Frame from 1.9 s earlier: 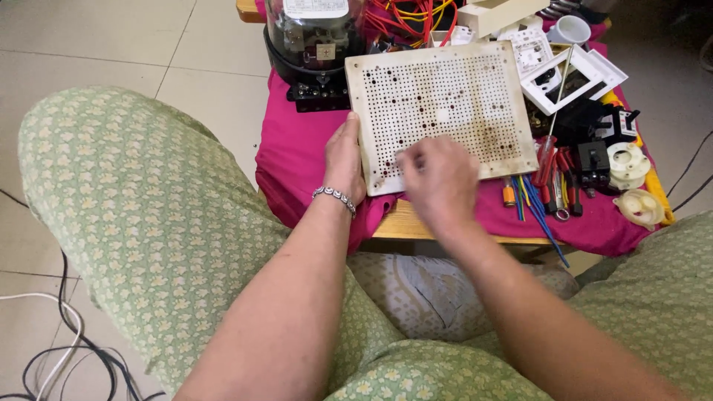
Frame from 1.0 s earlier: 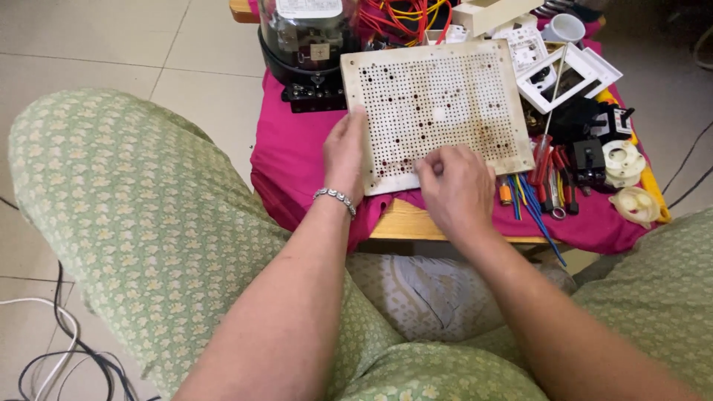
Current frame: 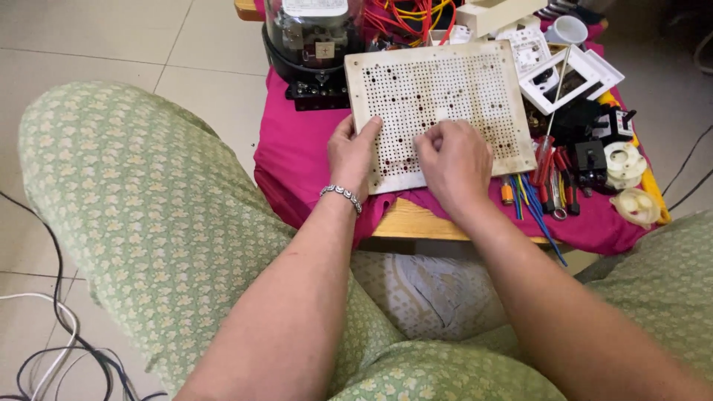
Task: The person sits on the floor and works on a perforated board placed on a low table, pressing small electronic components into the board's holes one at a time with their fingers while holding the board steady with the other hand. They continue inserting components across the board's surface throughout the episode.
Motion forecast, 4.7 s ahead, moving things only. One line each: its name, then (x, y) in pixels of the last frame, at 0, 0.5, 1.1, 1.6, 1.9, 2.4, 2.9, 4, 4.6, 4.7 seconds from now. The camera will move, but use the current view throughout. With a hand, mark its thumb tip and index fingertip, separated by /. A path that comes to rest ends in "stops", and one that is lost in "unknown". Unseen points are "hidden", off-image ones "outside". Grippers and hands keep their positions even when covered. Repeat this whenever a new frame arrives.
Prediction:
right hand: (421, 139)/(428, 146) (417, 142)/(426, 146) (391, 168)/(399, 172) (399, 169)/(407, 172) (412, 164)/(420, 170) (410, 178)/(419, 181) (408, 172)/(417, 176) (392, 157)/(400, 160) (385, 174)/(394, 176) (387, 164)/(395, 168)

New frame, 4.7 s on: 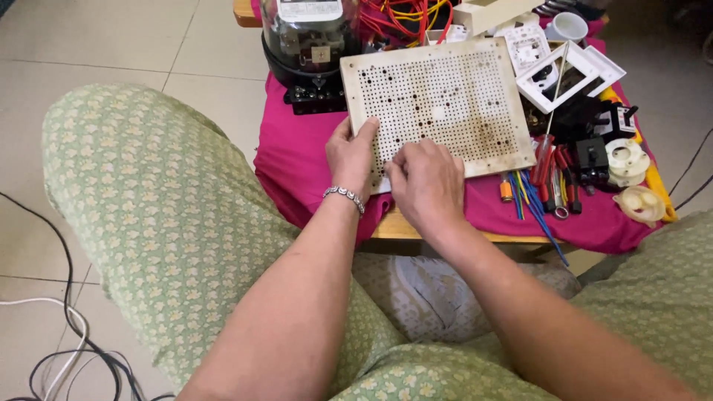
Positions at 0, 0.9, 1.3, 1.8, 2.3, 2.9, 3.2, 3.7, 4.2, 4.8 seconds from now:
left hand: (378, 120)/(361, 116) (378, 121)/(363, 116) (380, 120)/(361, 117) (383, 124)/(367, 119) (357, 111)/(367, 113) (353, 111)/(361, 113) stops
right hand: (391, 166)/(398, 169) (384, 164)/(391, 169) (383, 176)/(392, 178) (381, 162)/(389, 164) (375, 152)/(384, 151) (369, 177)/(375, 180) (365, 159)/(374, 160) (366, 165)/(373, 167) (366, 176)/(372, 178) (365, 189)/(370, 189)

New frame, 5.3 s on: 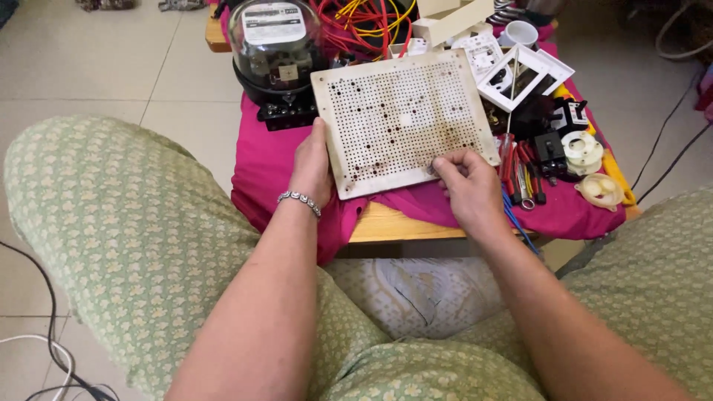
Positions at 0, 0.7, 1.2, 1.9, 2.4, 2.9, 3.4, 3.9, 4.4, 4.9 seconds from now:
white perforated board: (404, 121) (406, 118) (406, 118) (406, 118) (406, 118) (406, 118) (406, 118) (406, 121) (391, 108) (391, 92)
small grey abrasive scrap: (432, 169) (432, 154) (420, 160) (422, 165) (425, 165) (418, 164) (417, 165) (496, 159) (473, 167) (437, 175)
left hand: (319, 118)/(332, 128) (376, 150)/(376, 145) (419, 170)/(414, 157) (419, 166)/(416, 158) (416, 163)/(414, 161) (407, 168)/(409, 168) (414, 165)/(417, 164) (420, 172)/(428, 187) (416, 167)/(396, 169) (375, 136)/(359, 141)
right hand: (439, 164)/(438, 166) (436, 160)/(438, 145) (425, 165)/(429, 153) (428, 164)/(430, 157) (436, 156)/(441, 151) (424, 169)/(421, 154) (428, 168)/(426, 157) (498, 147)/(498, 143) (480, 156)/(480, 154) (444, 164)/(442, 162)

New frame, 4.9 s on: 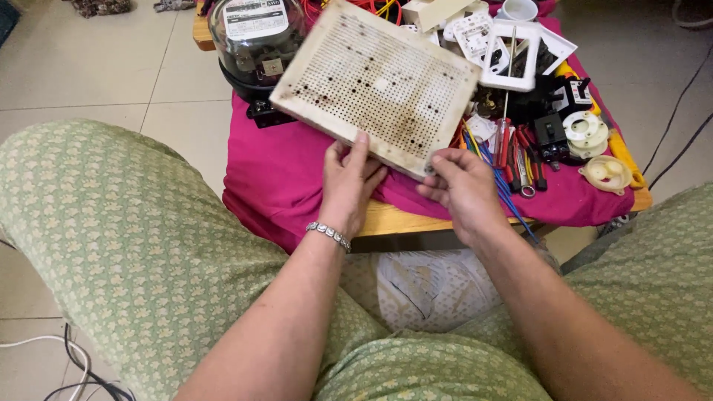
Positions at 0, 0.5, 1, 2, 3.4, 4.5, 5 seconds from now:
small grey abrasive scrap: (430, 169) (467, 145) (438, 146) (423, 167) (397, 173) (433, 126) (409, 142)
left hand: (363, 134)/(349, 139) (381, 145)/(381, 142) (379, 151)/(391, 150) (381, 160)/(390, 159) (378, 150)/(387, 152) (386, 160)/(397, 162) (367, 154)/(388, 154)
right hand: (436, 158)/(435, 156) (474, 142)/(477, 135) (441, 145)/(443, 142) (427, 165)/(433, 163) (399, 163)/(409, 162) (436, 125)/(446, 127) (419, 137)/(427, 136)

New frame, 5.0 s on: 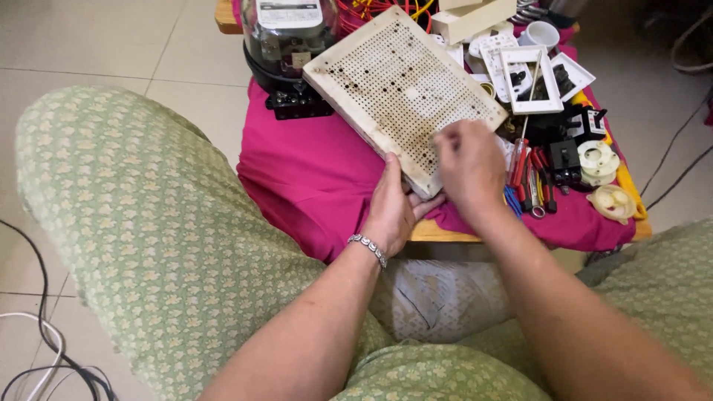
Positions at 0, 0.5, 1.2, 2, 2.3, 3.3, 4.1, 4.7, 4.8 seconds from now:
small grey abrasive scrap: (428, 144) (402, 159) (412, 190) (395, 173) (397, 169) hidden (383, 131) (379, 152) hidden
left hand: (387, 151)/(404, 154) (381, 155)/(403, 157) (379, 155)/(407, 165) (375, 154)/(400, 160) (379, 153)/(404, 158) (377, 154)/(402, 156) (405, 153)/(403, 150) (414, 166)/(401, 151) (423, 175)/(409, 160)
right hand: (439, 140)/(446, 140) (405, 159)/(410, 153) (415, 189)/(420, 183) (397, 167)/(402, 161) (394, 160)/(399, 153) (384, 157)/(392, 150) (385, 129)/(390, 125) (380, 148)/(385, 142) (374, 135)/(379, 130)

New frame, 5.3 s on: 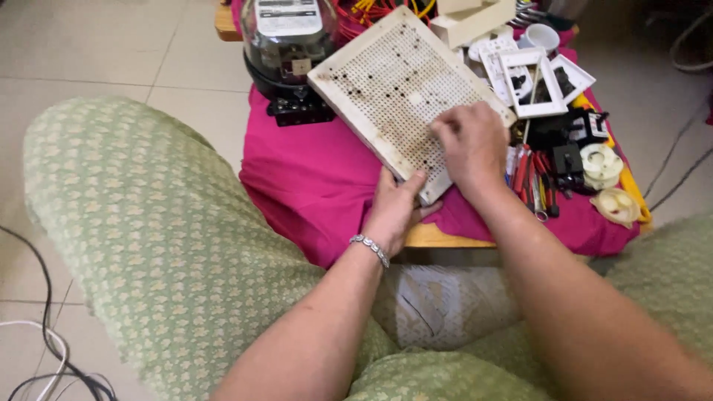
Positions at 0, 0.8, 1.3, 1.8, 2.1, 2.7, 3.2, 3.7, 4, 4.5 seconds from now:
left hand: (422, 172)/(407, 160) (421, 171)/(407, 160) (422, 170)/(409, 159) (422, 167)/(409, 159) (412, 160)/(407, 156) (409, 162)/(405, 158) (406, 161)/(403, 158) (406, 162)/(402, 158) (409, 164)/(404, 159) (413, 165)/(408, 160)
right hand: (434, 127)/(442, 127) (448, 110)/(459, 113) (455, 112)/(464, 110) (453, 128)/(461, 125) (438, 141)/(449, 139) (431, 153)/(438, 149) (434, 158)/(442, 157) (440, 153)/(448, 154) (421, 129)/(432, 130) (421, 126)/(432, 129)

